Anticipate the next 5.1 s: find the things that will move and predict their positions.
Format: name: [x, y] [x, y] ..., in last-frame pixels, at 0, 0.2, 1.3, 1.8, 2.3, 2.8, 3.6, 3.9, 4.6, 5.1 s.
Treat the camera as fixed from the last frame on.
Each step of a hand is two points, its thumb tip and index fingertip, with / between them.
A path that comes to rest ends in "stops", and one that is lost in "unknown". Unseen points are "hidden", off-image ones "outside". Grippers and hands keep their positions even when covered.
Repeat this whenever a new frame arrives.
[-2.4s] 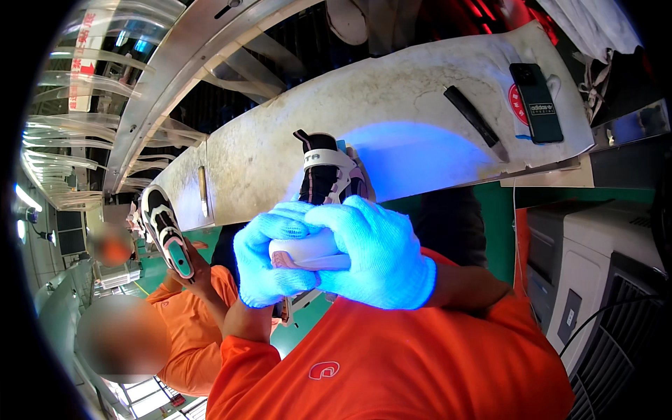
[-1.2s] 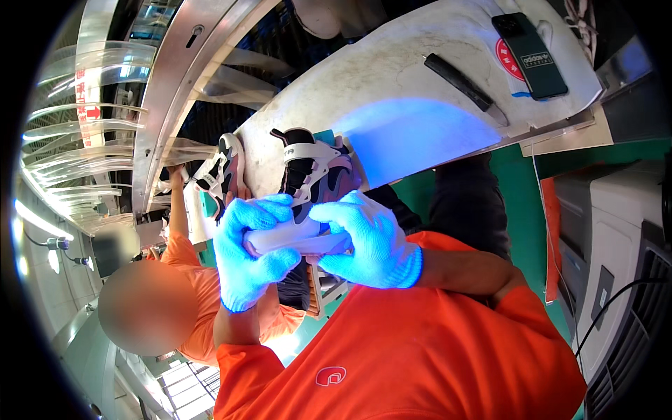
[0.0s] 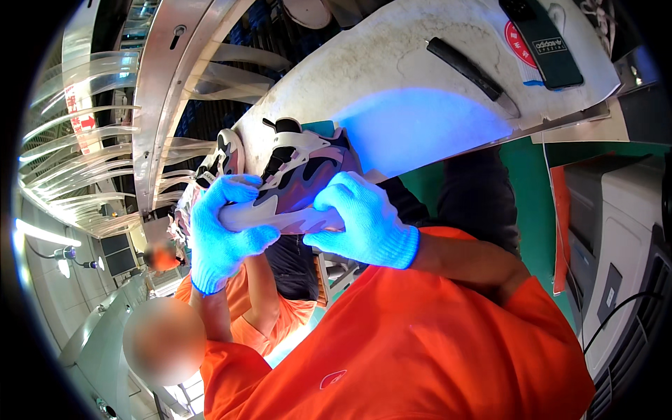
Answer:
pink, black and white sneaker: [296, 187] [294, 183] [282, 179] [291, 174] [300, 175] [310, 176] [295, 185] [295, 184] [300, 182] [315, 195]
left hand: [277, 235]/[254, 200] [279, 238]/[252, 203] [254, 204]/[259, 172] [281, 189]/[262, 184] [292, 227]/[270, 178] [295, 227]/[274, 185] [269, 203]/[258, 166] [287, 218]/[275, 178] [311, 210]/[275, 183] [230, 209]/[285, 171]
right hand: [314, 237]/[325, 204] [314, 229]/[321, 202] [294, 222]/[287, 169] [298, 214]/[296, 155] [310, 223]/[317, 168] [325, 218]/[342, 188] [315, 220]/[328, 176] [312, 220]/[319, 181] [307, 218]/[316, 179] [366, 224]/[367, 172]

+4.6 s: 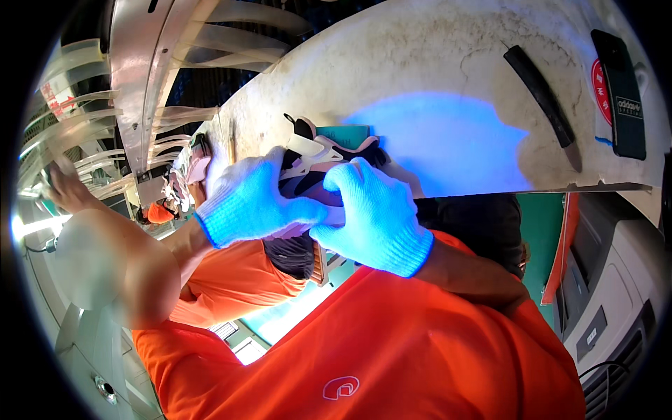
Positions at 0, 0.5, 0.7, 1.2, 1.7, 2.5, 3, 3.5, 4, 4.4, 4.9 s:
pink, black and white sneaker: [313, 181] [333, 213] [415, 171] [417, 189] [363, 235] [345, 254] [375, 265] [365, 261] [348, 261] [353, 258] [395, 182]
left hand: [323, 217]/[281, 174] [228, 244]/[298, 180] [359, 266]/[369, 214] [421, 258]/[416, 223] [407, 282]/[383, 242] [354, 340]/[332, 335] [404, 353]/[365, 339] [400, 318]/[371, 310] [384, 307]/[337, 241] [373, 325]/[337, 306] [437, 285]/[410, 260]
right hand: [317, 224]/[333, 184] [384, 242]/[397, 186] [419, 228]/[441, 156] [435, 264]/[477, 190] [331, 312]/[312, 258] [323, 360]/[315, 294] [387, 368]/[376, 332] [378, 348]/[362, 322] [365, 334]/[364, 300] [362, 336]/[349, 306] [434, 284]/[435, 233]

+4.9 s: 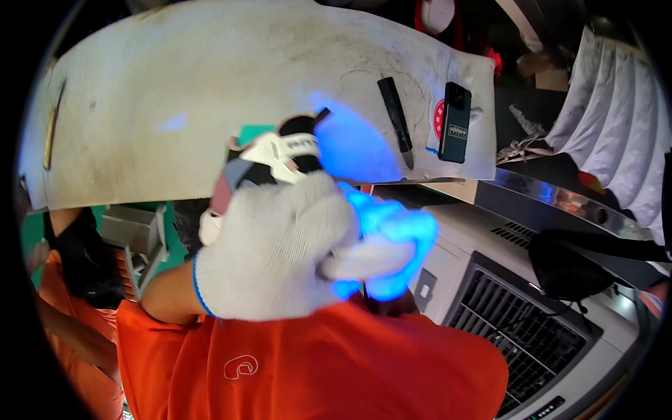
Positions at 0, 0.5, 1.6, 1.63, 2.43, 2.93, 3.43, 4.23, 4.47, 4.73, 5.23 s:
pink, black and white sneaker: [284, 173] [284, 148] [268, 159] [267, 157] [279, 136] [256, 150] [288, 110] [315, 166] [295, 161] [287, 205] [308, 213]
left hand: [341, 265]/[340, 242] [309, 215]/[314, 173] [268, 209]/[254, 171] [268, 208]/[255, 170] [281, 205]/[285, 151] [187, 138]/[190, 97] [277, 209]/[263, 80] [303, 230]/[284, 93] [276, 236]/[264, 95] [253, 263]/[262, 122] [261, 265]/[276, 137]
right hand: [325, 268]/[328, 220] [310, 216]/[312, 165] [294, 213]/[305, 156] [294, 212]/[305, 154] [297, 173]/[289, 128] [322, 134]/[338, 111] [361, 66]/[298, 51] [479, 260]/[446, 55] [417, 278]/[417, 49] [298, 302]/[389, 89] [331, 330]/[392, 122]

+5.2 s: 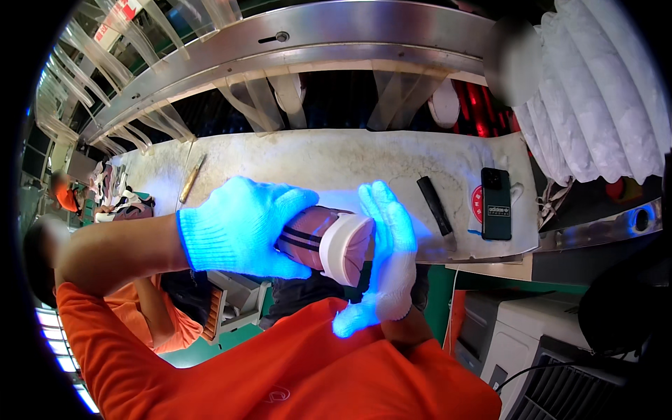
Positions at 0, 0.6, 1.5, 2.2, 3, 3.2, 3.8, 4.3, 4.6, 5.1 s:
pink, black and white sneaker: [328, 241] [341, 243] [356, 255] [383, 262] [276, 250] [273, 248] [276, 250] [269, 253] [261, 261] [261, 265]
black-handled knife: [436, 210] [436, 210] [436, 210] [436, 210] [436, 210] [417, 203] [316, 226] [305, 248] [291, 255] [282, 265]
left hand: [302, 272]/[315, 203] [311, 267]/[319, 203] [323, 276]/[335, 215] [351, 280]/[364, 231] [271, 290]/[236, 205] [262, 290]/[242, 214] [271, 295]/[248, 214] [277, 293]/[253, 219] [284, 294]/[260, 236] [281, 296]/[258, 239]
right hand: [332, 330]/[378, 195] [343, 325]/[385, 211] [361, 309]/[387, 217] [396, 278]/[410, 230] [409, 202]/[443, 174] [406, 203]/[427, 189] [327, 164]/[312, 181] [358, 183]/[313, 207] [341, 185]/[298, 207] [323, 178]/[292, 205]

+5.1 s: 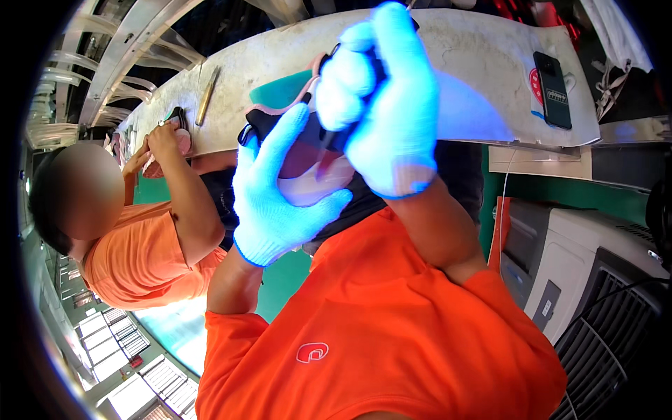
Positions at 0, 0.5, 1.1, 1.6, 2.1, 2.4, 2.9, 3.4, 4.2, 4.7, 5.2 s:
pink, black and white sneaker: [308, 147] [310, 127] [309, 125] [310, 129] [327, 113] [368, 89] [371, 102] [389, 99] [386, 101] [383, 97] [380, 99]
black-handled knife: [355, 105] [365, 85] [360, 85] [340, 86] [466, 102] [456, 93] [443, 78] [451, 83] [434, 76] [435, 76] [420, 71]
left hand: [335, 189]/[303, 108] [321, 180]/[275, 101] [321, 173]/[275, 100] [326, 176]/[284, 105] [317, 144]/[303, 81] [373, 122]/[376, 65] [326, 138]/[319, 85] [372, 139]/[390, 52] [372, 128]/[395, 61] [383, 125]/[400, 53] [385, 122]/[393, 52]
right hand: [390, 11]/[354, 41] [420, 21]/[367, 43] [405, 20]/[366, 39] [344, 12]/[342, 44] [466, 65]/[464, 72] [440, 64]/[438, 69] [404, 54]/[403, 59] [417, 50]/[417, 53] [447, 16]/[430, 30] [502, 42]/[462, 44] [477, 30]/[447, 37]

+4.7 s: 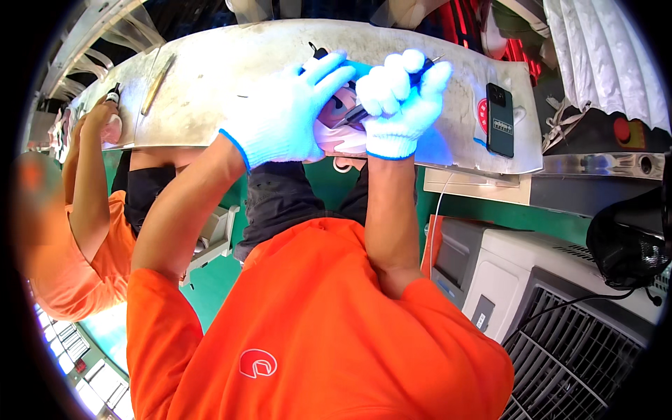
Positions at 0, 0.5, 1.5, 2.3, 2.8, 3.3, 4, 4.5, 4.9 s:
pink, black and white sneaker: [328, 110] [324, 112] [331, 116] [320, 114] [328, 117] [326, 117] [317, 129] [314, 131] [316, 119]
black-handled knife: [383, 97] [368, 87] [386, 97] [380, 95] [384, 92] [420, 103] [432, 100] stops
left hand: [322, 137]/[353, 69] [325, 134]/[346, 66] [333, 138]/[351, 89] [341, 142]/[349, 102] [341, 147]/[347, 96] [341, 154]/[351, 101] [336, 165]/[333, 130] [339, 165]/[333, 129] [345, 148]/[339, 116]
right hand: [458, 71]/[417, 68] [436, 56]/[404, 59] [440, 54]/[408, 62] [404, 27]/[387, 56] [431, 31]/[398, 45] [392, 57]/[389, 72] [346, 174]/[347, 133] [355, 177]/[347, 141] [339, 172]/[336, 140]

